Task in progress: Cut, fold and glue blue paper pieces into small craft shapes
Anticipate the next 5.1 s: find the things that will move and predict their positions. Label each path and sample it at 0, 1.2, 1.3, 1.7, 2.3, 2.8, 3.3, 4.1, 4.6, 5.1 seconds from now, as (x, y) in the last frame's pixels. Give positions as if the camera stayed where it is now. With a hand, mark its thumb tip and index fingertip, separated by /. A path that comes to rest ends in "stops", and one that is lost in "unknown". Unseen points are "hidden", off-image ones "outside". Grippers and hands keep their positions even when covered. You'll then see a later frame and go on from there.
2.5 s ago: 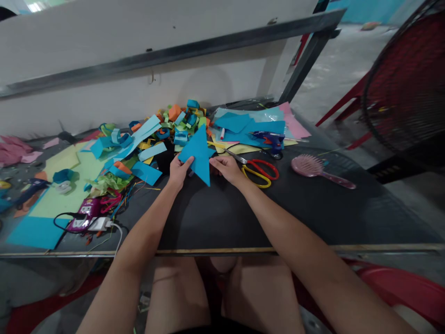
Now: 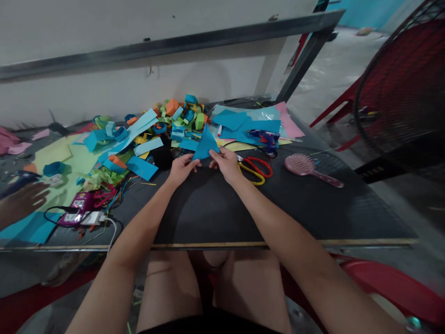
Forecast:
folded blue paper triangle: (206, 146) (207, 149) (208, 149) (211, 149) (212, 150) (212, 152) (209, 157) (209, 161) (212, 165) (219, 170)
left hand: (201, 160)/(199, 161) (198, 159)/(198, 162) (198, 160)/(198, 162) (196, 155)/(195, 159) (196, 156)/(194, 161) (187, 152)/(196, 157) (203, 162)/(202, 162) (204, 163)/(202, 164) (207, 165)/(204, 167) (213, 170)/(209, 173)
right hand: (208, 150)/(212, 154) (207, 159)/(210, 150) (207, 161)/(209, 147) (213, 151)/(217, 155) (218, 143)/(216, 144) (219, 144)/(217, 144) (209, 151)/(212, 159) (215, 147)/(211, 145) (219, 146)/(213, 146) (229, 149)/(229, 153)

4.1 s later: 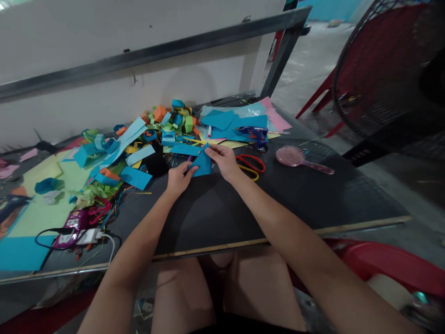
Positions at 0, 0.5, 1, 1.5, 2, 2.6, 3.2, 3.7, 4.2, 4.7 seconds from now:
folded blue paper triangle: (202, 164) (206, 168) (212, 172) (206, 167) stops
left hand: (197, 167)/(195, 168) (200, 169)/(198, 171) (206, 173)/(204, 176) (201, 170)/(197, 172) stops
right hand: (205, 150)/(202, 148) (210, 149)/(204, 149) (219, 151)/(220, 154) (217, 141)/(214, 143) (207, 148)/(205, 151) (210, 145)/(206, 149) (208, 149)/(207, 151) (208, 148)/(207, 150) (210, 147)/(207, 150) (208, 151)/(204, 150)

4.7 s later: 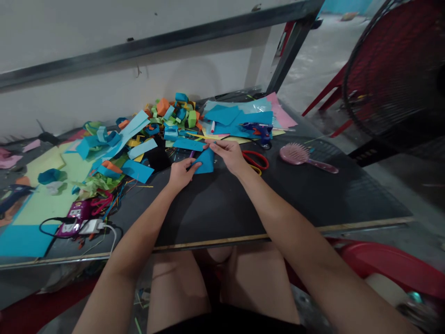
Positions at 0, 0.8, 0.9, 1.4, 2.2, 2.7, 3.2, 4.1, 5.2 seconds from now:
folded blue paper triangle: (206, 162) (204, 160) (204, 160) (204, 160) (199, 153) (196, 150) (196, 151) (201, 158) (204, 164)
left hand: (200, 163)/(198, 165) (199, 162)/(197, 163) (199, 162)/(197, 163) (200, 162)/(196, 164) (194, 157)/(193, 161) (191, 154)/(190, 158) (196, 157)/(193, 159) (200, 163)/(198, 164) (200, 168)/(198, 172)
right hand: (210, 145)/(206, 144) (207, 147)/(209, 151) (208, 145)/(208, 147) (208, 145)/(207, 146) (198, 162)/(207, 165) (197, 160)/(204, 166) (198, 156)/(207, 164) (204, 153)/(208, 159) (210, 147)/(212, 149)

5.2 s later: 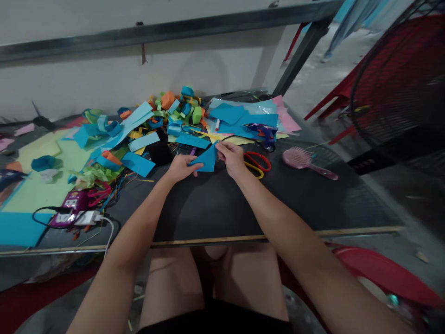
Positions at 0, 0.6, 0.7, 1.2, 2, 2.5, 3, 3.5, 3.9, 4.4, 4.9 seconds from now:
folded blue paper triangle: (207, 161) (209, 162) (207, 162) (209, 178) (207, 178) (206, 179) (206, 179) (203, 177) stops
left hand: (203, 165)/(200, 169) (207, 169)/(201, 176) (206, 164)/(199, 173) (201, 157)/(202, 153) (200, 157)/(200, 155) (199, 156)/(199, 156) (199, 156)/(201, 156) (198, 154)/(199, 155) stops
right hand: (215, 144)/(216, 146) (214, 144)/(214, 147) (212, 145)/(211, 148) (202, 156)/(200, 159) (200, 159)/(199, 161) (200, 158)/(199, 162) (200, 159)/(199, 163) (198, 160)/(198, 164) (198, 160)/(197, 164) (198, 164)/(197, 165) (197, 164)/(201, 168)

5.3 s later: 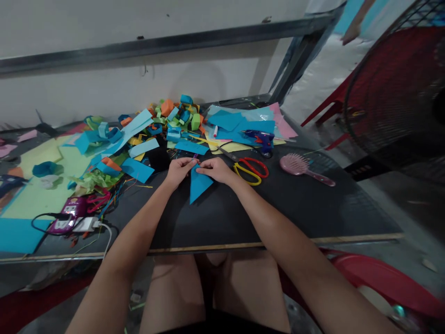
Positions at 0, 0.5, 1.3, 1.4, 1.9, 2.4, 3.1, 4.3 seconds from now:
folded blue paper triangle: (199, 183) (199, 183) (198, 184) (198, 184) (197, 181) (186, 171) (196, 150) (209, 144)
left hand: (198, 161)/(198, 162) (196, 160)/(197, 163) (195, 159)/(195, 164) (195, 159)/(195, 164) (196, 161)/(194, 164) (181, 152)/(181, 157) (201, 162)/(197, 164) (202, 163)/(199, 166)
right hand: (195, 171)/(199, 174) (195, 171)/(198, 174) (194, 172)/(197, 175) (194, 172)/(197, 175) (194, 168)/(199, 173) (194, 170)/(199, 179) (199, 157)/(202, 168) (220, 143)/(215, 158)

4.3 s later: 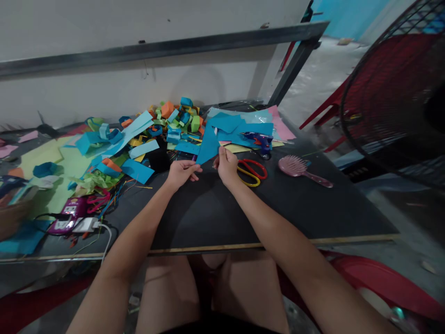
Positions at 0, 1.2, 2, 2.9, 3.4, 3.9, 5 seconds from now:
folded blue paper triangle: (209, 146) (201, 157) (202, 159) (199, 156) (202, 154) stops
left hand: (202, 165)/(199, 167) (192, 163)/(193, 154) (195, 162)/(193, 155) (195, 164)/(188, 150) (196, 165)/(186, 149) (199, 167)/(192, 162) (195, 168)/(187, 170)
right hand: (220, 145)/(215, 160) (210, 148)/(209, 163) (210, 162)/(203, 150) (205, 161)/(200, 157) (208, 151)/(208, 166) (206, 153)/(209, 167) (213, 147)/(210, 158)

